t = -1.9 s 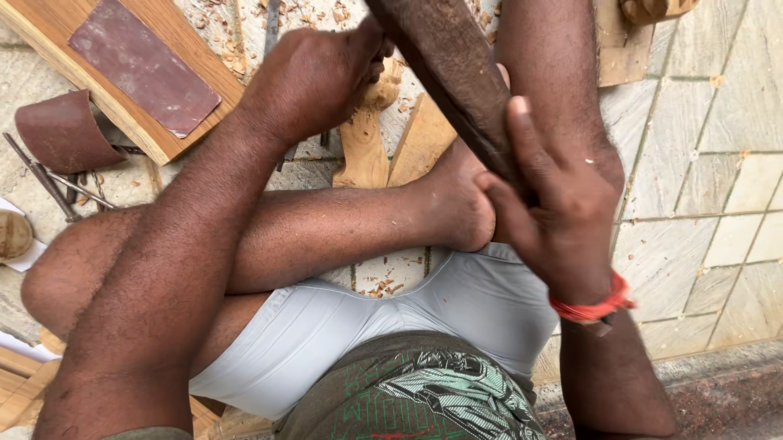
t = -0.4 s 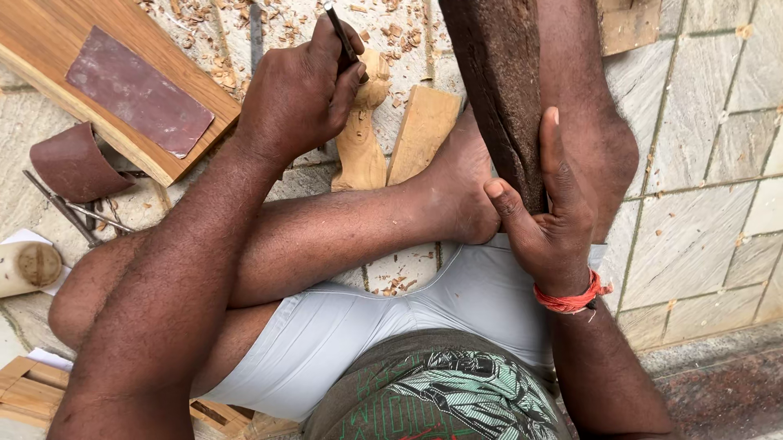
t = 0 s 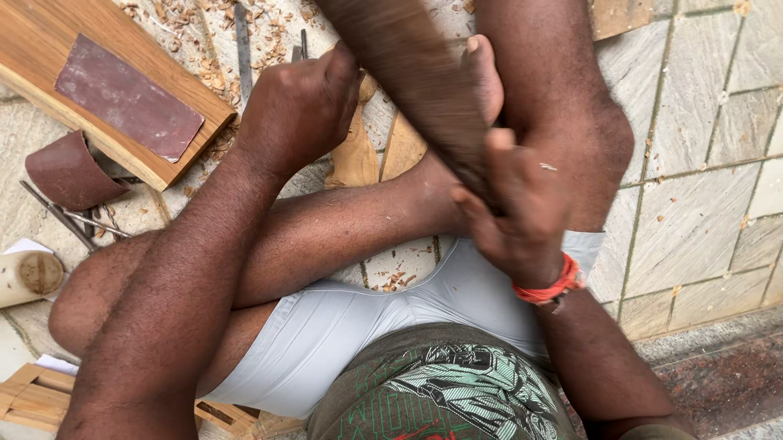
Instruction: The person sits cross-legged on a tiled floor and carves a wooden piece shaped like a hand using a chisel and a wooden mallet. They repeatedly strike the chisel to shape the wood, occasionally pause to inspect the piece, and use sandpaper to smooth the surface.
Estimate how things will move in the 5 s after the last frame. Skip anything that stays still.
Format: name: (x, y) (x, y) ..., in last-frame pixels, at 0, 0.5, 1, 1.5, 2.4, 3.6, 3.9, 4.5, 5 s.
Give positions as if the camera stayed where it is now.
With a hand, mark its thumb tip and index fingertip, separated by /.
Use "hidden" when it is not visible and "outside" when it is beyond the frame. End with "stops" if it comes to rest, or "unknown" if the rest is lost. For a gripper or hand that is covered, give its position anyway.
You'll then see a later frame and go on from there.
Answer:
dark wooden mallet: (414, 76) (400, 77) (426, 76) (472, 82) (353, 89) (492, 59) (459, 44) (504, 79) (529, 81)
slim metal chisel: (335, 52) (345, 60) (354, 68) (329, 41) hidden (350, 36) (350, 38) (317, 33) (304, 42)
left hand: (358, 82)/(346, 68) (358, 84)/(353, 80) (351, 77)/(345, 68) (337, 73)/(325, 43) (321, 72)/(322, 80) (340, 45)/(338, 21) (337, 48)/(335, 16) (306, 38)/(296, 41) (294, 52)/(285, 39)
right hand: (455, 190)/(499, 127) (437, 193)/(492, 145) (442, 187)/(503, 129) (456, 183)/(523, 122) (419, 194)/(444, 137) (471, 151)/(522, 71) (463, 138)/(502, 32) (515, 185)/(550, 118) (526, 173)/(555, 102)

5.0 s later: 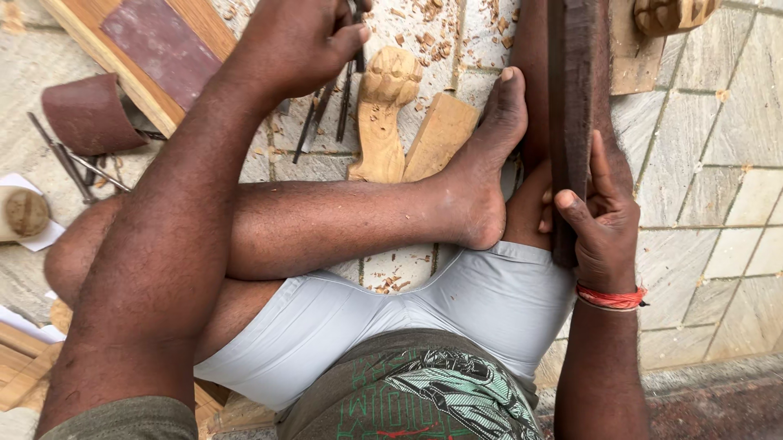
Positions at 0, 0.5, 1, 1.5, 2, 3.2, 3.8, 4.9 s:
dark wooden mallet: (571, 110) (636, 102) (658, 103) (644, 98) (626, 87) (549, 71) (550, 66) (541, 101)
slim metal chisel: (358, 34) (305, 79) hidden hidden hidden (325, 138) stops
wide flat dark chisel: hidden hidden hidden hidden outside hidden outside (349, 33)
left hand: (355, 39)/(347, 26) (287, 119)/(290, 107) (302, 125)/(285, 131) (339, 124)/(319, 122) (349, 34)/(338, 12) (297, 56)/(283, 57) outside (369, 26)/(370, 13)
right hand: (556, 193)/(589, 133) (597, 196)/(616, 136) (607, 208)/(633, 136) (596, 206)/(626, 134) (586, 187)/(613, 119) (522, 159)/(566, 89) (526, 153)/(570, 82) (521, 154)/(563, 86)

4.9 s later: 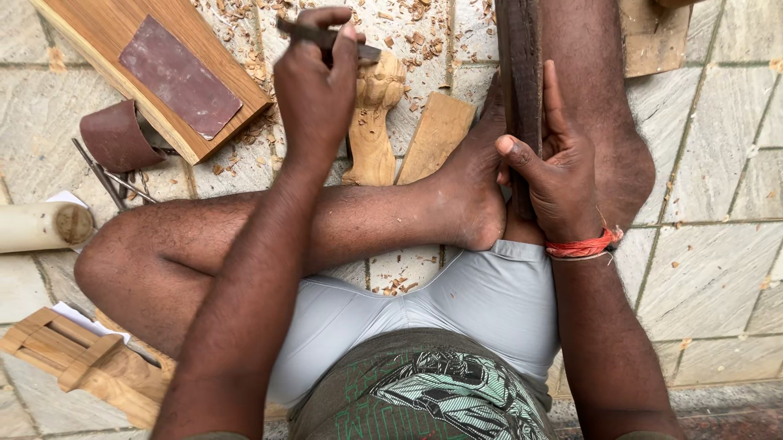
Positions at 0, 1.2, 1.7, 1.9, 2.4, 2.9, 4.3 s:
dark wooden mallet: (521, 86) (376, 29) (376, 20) (365, 7) (404, 17) (426, 9) (419, 11)
left hand: (345, 30)/(346, 18) (358, 78)/(352, 78) (365, 70)/(360, 75) (352, 62)/(349, 59) (361, 70)/(360, 69) (363, 61)/(358, 60) (389, 84)/(361, 59)
right hand: (499, 143)/(550, 66) (490, 80)/(445, 9) (491, 95)/(465, 16) (487, 109)/(487, 29) (493, 107)/(489, 31) (519, 107)/(503, 18) (498, 128)/(523, 43)

